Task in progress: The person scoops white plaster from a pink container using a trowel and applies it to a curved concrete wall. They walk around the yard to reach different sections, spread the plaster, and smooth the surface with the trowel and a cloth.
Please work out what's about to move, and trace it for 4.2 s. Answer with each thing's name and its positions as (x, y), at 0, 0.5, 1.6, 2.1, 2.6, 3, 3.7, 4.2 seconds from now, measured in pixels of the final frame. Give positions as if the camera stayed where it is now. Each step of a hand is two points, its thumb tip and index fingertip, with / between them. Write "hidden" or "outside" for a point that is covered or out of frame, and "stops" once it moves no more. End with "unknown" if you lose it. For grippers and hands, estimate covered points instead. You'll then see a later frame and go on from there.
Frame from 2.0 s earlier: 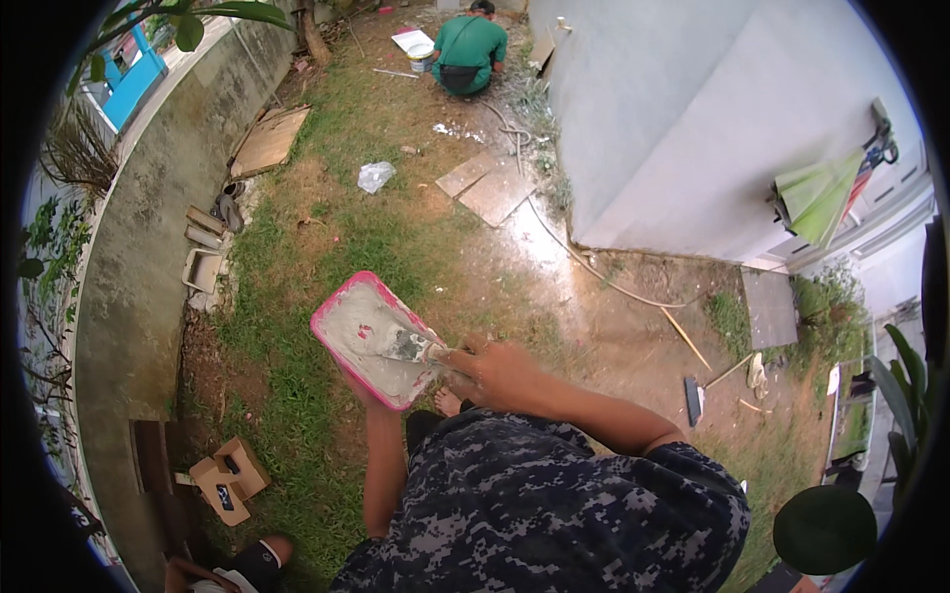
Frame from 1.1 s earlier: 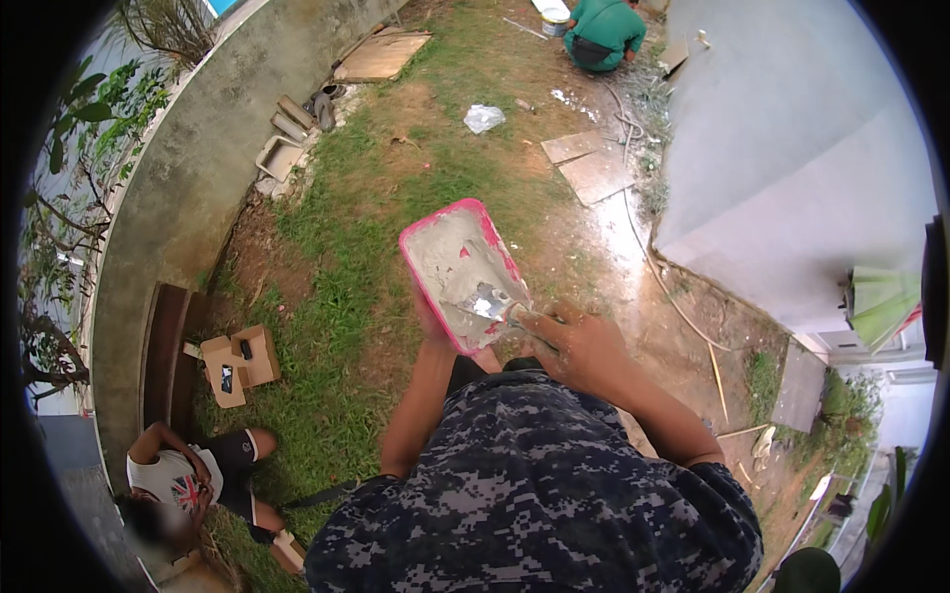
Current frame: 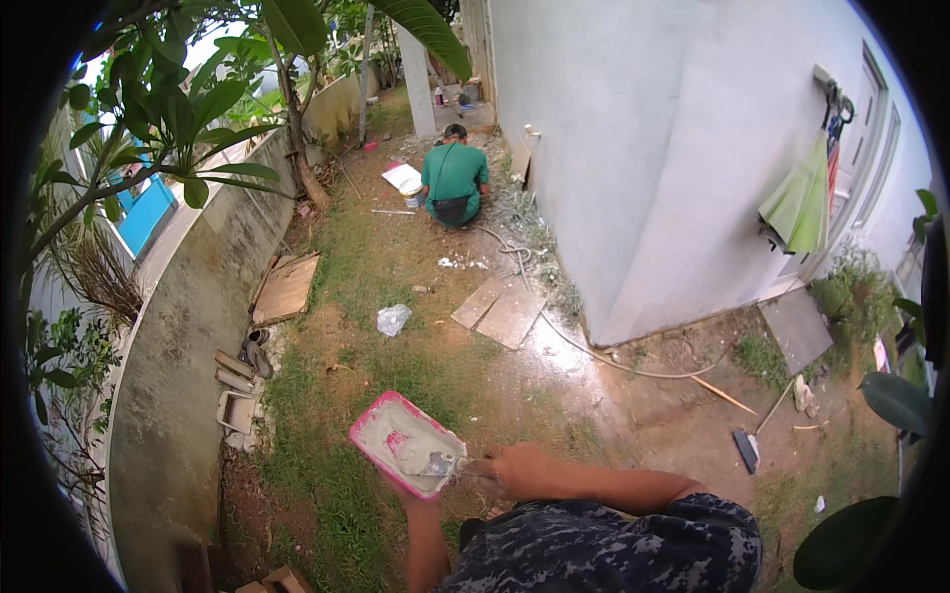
pink plaster container: (407, 445) (438, 377) (438, 296) (404, 278) (357, 249) (343, 224) (309, 203) (291, 201)
metal putty knife: (448, 466) (487, 395) (471, 266) (462, 234) (392, 201) (367, 187) (314, 193) (297, 193)
left hand: (373, 456)/(395, 421) (400, 381)/(429, 355) (409, 291)/(432, 286) (381, 278)/(398, 271) (336, 254)/(346, 247) (322, 230)/(331, 222) (292, 207)/(309, 201) (277, 209)/(290, 202)
right hand: (489, 488)/(475, 469) (515, 411)/(503, 397) (492, 262)/(489, 269) (477, 218)/(481, 228) (406, 193)/(401, 195) (380, 179)/(376, 184) (320, 186)/(320, 189) (306, 187)/(300, 187)

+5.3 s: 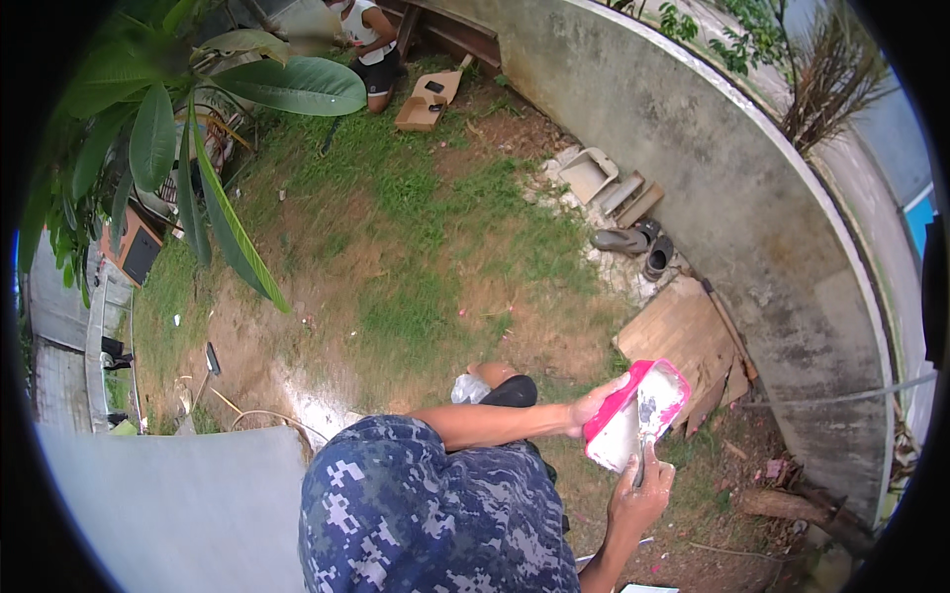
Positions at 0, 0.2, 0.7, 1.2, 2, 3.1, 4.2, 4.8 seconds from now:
pink plaster container: (637, 415) (648, 419) (673, 440) (721, 389) (747, 383) (802, 483) (805, 540) (809, 553)
metal putty knife: (646, 434) (644, 460) (674, 466) (722, 426) (762, 409) (809, 516) (802, 563) (802, 586)
left hand: (625, 374)/(652, 394) (641, 382)/(669, 405) (671, 400)/(688, 424) (709, 356)/(731, 376) (736, 349)/(752, 366) (814, 450)/(818, 462) (820, 523)/(812, 536) (822, 545)/(812, 550)
right hand: (632, 468)/(649, 449) (635, 493)/(651, 474) (657, 499)/(676, 481) (720, 456)/(731, 435) (760, 443)/(767, 427) (791, 536)/(801, 526) (790, 571)/(795, 568) (793, 590)/(795, 589)

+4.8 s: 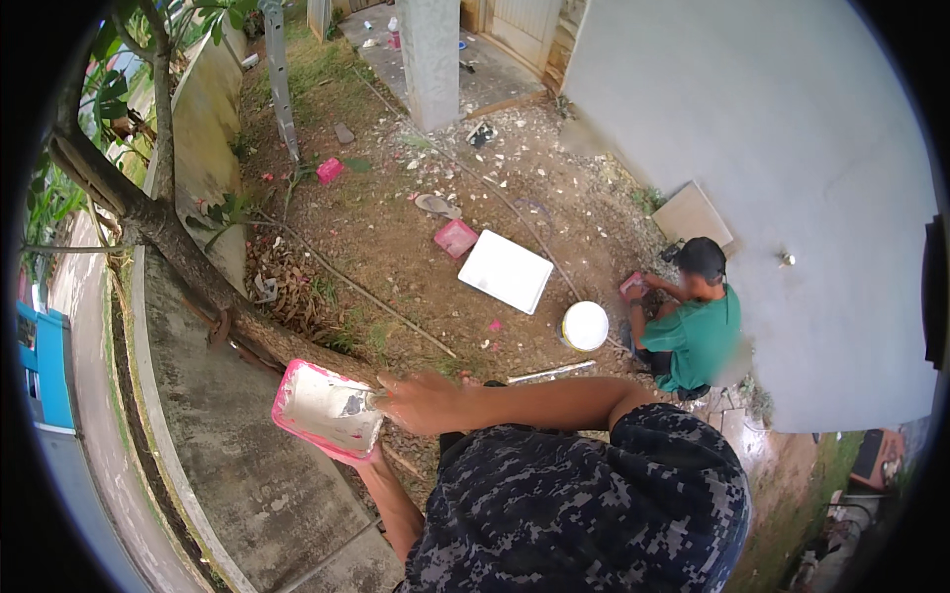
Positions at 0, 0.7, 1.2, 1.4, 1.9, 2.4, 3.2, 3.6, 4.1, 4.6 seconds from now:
pink plaster container: (330, 409) (307, 269) (335, 239) (344, 242) (403, 248) (481, 242) (486, 163) (490, 135) (504, 143) (541, 131)
metal putty knife: (361, 402) (325, 264) (348, 224) (364, 283) (414, 281) (484, 286) (500, 192) (505, 159) (522, 164) (554, 158)
left hand: (312, 431)/(316, 401) (309, 279)/(293, 257) (328, 246)/(346, 236) (330, 243)/(354, 238) (391, 244)/(417, 246) (474, 236)/(491, 244) (477, 157)/(493, 161) (486, 134)/(492, 138) (498, 136)/(504, 139) (535, 127)/(539, 133)
right hand: (395, 415)/(381, 402) (338, 291)/(329, 274) (341, 256)/(354, 225) (385, 301)/(414, 273) (457, 437)/(488, 431) (503, 445)/(521, 448) (569, 404)/(569, 409) (603, 386)/(599, 394) (618, 366)/(615, 371) (619, 335)/(616, 347)

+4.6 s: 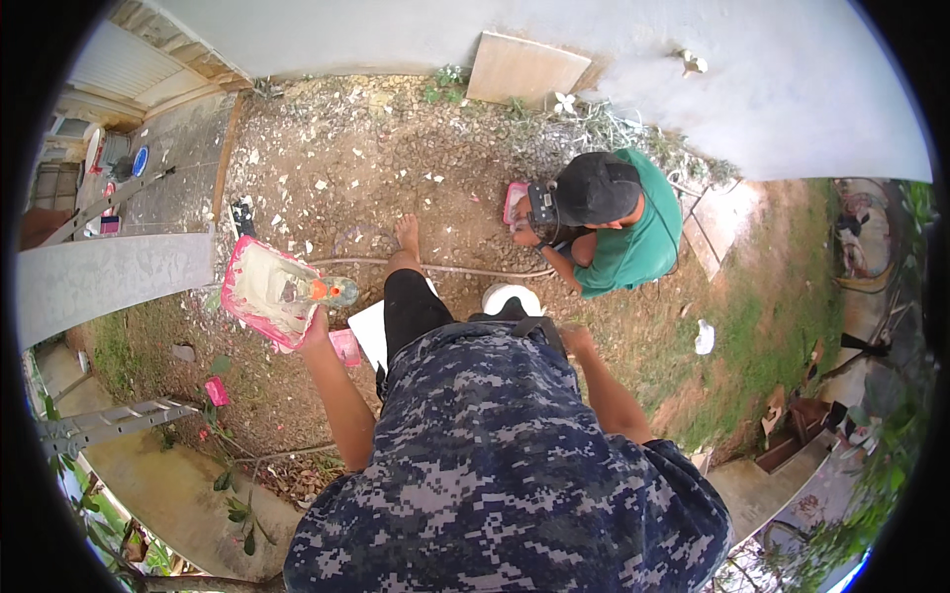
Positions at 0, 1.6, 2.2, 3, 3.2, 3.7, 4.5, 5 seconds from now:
pink plaster container: (272, 292) (316, 97) (328, 118) (320, 120) (323, 106) (342, 118) (377, 140) (341, 231)
metal putty knife: (316, 291) (332, 143) (344, 167) (331, 173) (321, 161) (313, 171) (296, 190) (252, 266)
left hand: (264, 310)/(273, 288) (344, 93)/(370, 96) (334, 112)/(359, 117) (321, 122)/(347, 127) (322, 106)/(350, 113) unknown
right hand: (555, 333)/(560, 336) (499, 67)/(507, 57) (500, 72)/(506, 61) (496, 95)/(504, 74) (474, 88)/(493, 78) (397, 200)/(412, 205) (274, 179)/(322, 214) (223, 245)/(249, 270)

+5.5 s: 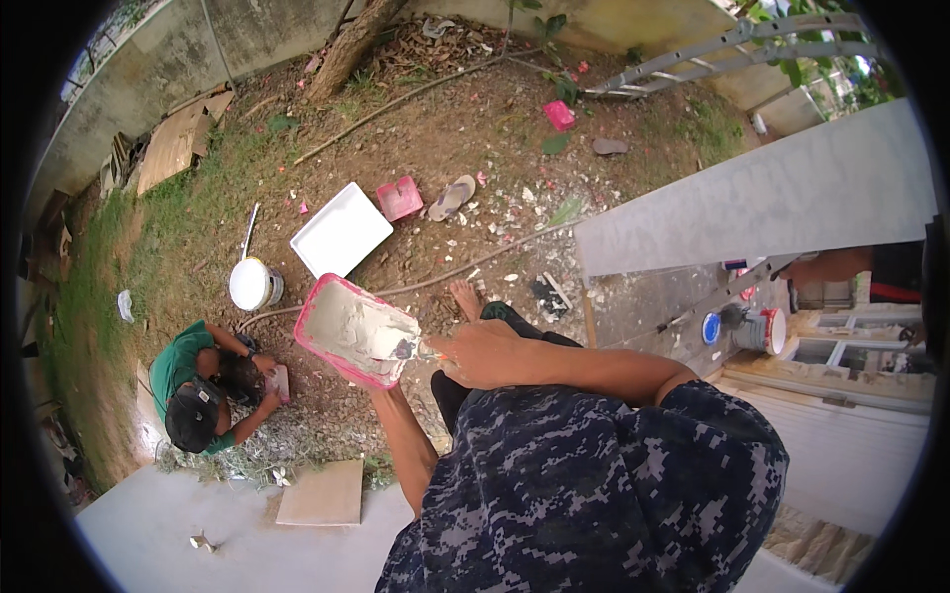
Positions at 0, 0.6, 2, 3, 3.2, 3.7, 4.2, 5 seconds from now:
pink plaster container: (356, 331) (447, 248) (445, 24) (256, 7) (242, 16) hidden hidden hidden
metal putty knife: (413, 350) (483, 274) (492, 20) outside outside (306, 50) (292, 103) (292, 103)
crumpled pink cloth: (313, 64) (313, 64) (313, 64) (313, 64) (313, 64) (313, 64) (313, 64) (315, 9)
left hand: (324, 344)/(342, 306) (401, 250)/(423, 218) (409, 25)/(438, 16) (236, 22)/(246, 8) (223, 32)/(232, 21) unknown
right hand: (448, 368)/(436, 344) (506, 296)/(501, 260) (516, 25)/(497, 10) outside outside (302, 51)/(304, 55) (322, 88)/(333, 80) (316, 4)/(319, 7)

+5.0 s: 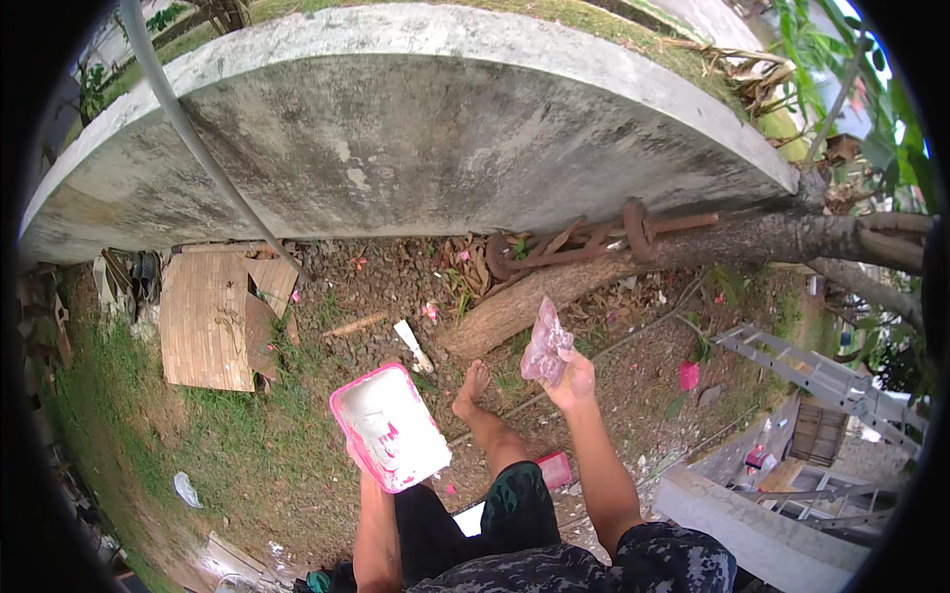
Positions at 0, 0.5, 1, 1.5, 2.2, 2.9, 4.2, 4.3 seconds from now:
pink plaster container: hidden hidden (431, 501) (565, 534) (706, 481) (756, 439) (793, 435) (794, 432)
crumpled pink cloth: (546, 344) (580, 481) (589, 479) (669, 496) (699, 518) (713, 520) (778, 489) (783, 484)
right hand: (560, 351)/(548, 330) (580, 474)/(586, 442) (590, 465)/(586, 440) (674, 482)/(668, 459) (692, 515)/(690, 506) (702, 525)/(700, 520) (769, 493)/(766, 492) (774, 488)/(771, 487)

